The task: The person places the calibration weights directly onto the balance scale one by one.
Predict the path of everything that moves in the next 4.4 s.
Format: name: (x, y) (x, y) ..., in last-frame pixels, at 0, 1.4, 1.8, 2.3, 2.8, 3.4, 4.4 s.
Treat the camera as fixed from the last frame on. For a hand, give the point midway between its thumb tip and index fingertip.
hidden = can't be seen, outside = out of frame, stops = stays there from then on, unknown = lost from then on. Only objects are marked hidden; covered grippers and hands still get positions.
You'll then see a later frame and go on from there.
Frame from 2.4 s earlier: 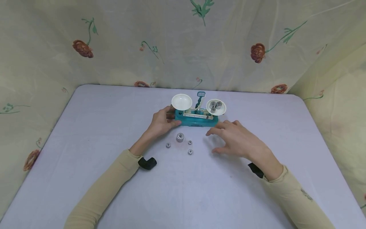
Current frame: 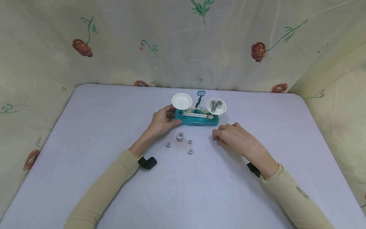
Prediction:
small silver calibration weight: (216, 141) (215, 127) (216, 120) (218, 114) (218, 110) stops
right hand: (218, 141) (218, 129) (219, 122) (220, 116) (220, 112) stops

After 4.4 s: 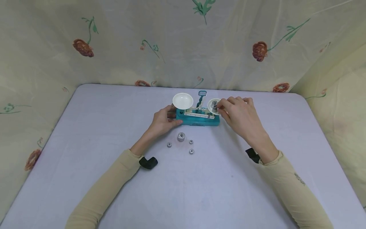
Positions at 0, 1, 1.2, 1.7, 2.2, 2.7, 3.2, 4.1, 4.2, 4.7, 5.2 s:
left hand: (184, 114) (184, 115) (184, 114) (184, 114) (184, 115) (184, 115) (184, 114) (184, 117) (184, 117) (185, 121) (190, 126)
right hand: (220, 111) (220, 102) (220, 102) (219, 105) (218, 111) (219, 114) stops

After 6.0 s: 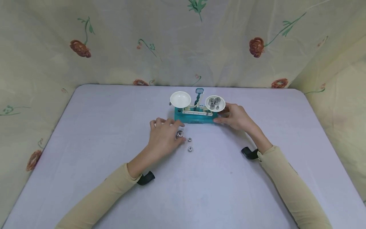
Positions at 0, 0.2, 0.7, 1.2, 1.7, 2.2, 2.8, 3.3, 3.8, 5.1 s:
large silver calibration weight: (180, 134) (180, 134) (181, 135) (180, 134) (180, 132) (178, 124) (175, 114) (174, 109) (172, 104) (178, 94)
left hand: (189, 131) (189, 133) (188, 134) (188, 134) (187, 132) (185, 125) (183, 115) (182, 110) (180, 105) (185, 96)

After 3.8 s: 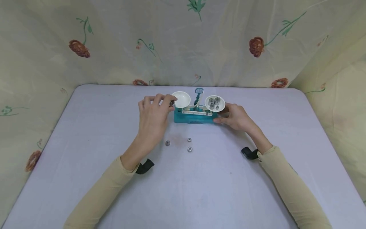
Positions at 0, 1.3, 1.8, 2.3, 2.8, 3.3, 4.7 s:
large silver calibration weight: (172, 104) (177, 94) stops
left hand: (180, 105) (185, 96) (185, 97) (186, 97) (185, 97) (185, 97) (195, 112)

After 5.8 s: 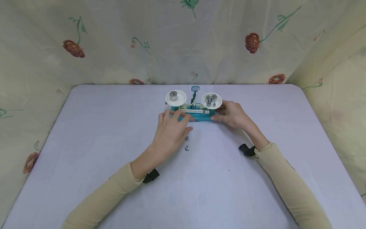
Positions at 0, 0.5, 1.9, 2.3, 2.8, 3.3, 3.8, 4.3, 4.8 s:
small silver calibration weight: (186, 138) (186, 138) (188, 137) (188, 136) (189, 136) (189, 135) (188, 126) (185, 120) (181, 114)
left hand: (196, 124) (195, 128) (195, 134) (194, 134) (192, 135) (192, 134) (192, 125) (190, 120) (186, 115)

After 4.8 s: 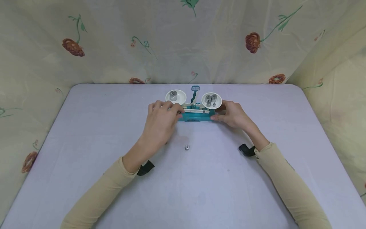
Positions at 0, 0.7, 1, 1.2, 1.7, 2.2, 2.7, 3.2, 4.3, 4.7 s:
small silver calibration weight: (181, 113) (175, 106) (173, 103) (173, 102) (175, 101) (175, 101) hidden hidden (173, 101) (173, 101)
left hand: (186, 115) (182, 108) (180, 104) (180, 104) (181, 102) (181, 103) (182, 103) (186, 112) (195, 130) (197, 135)

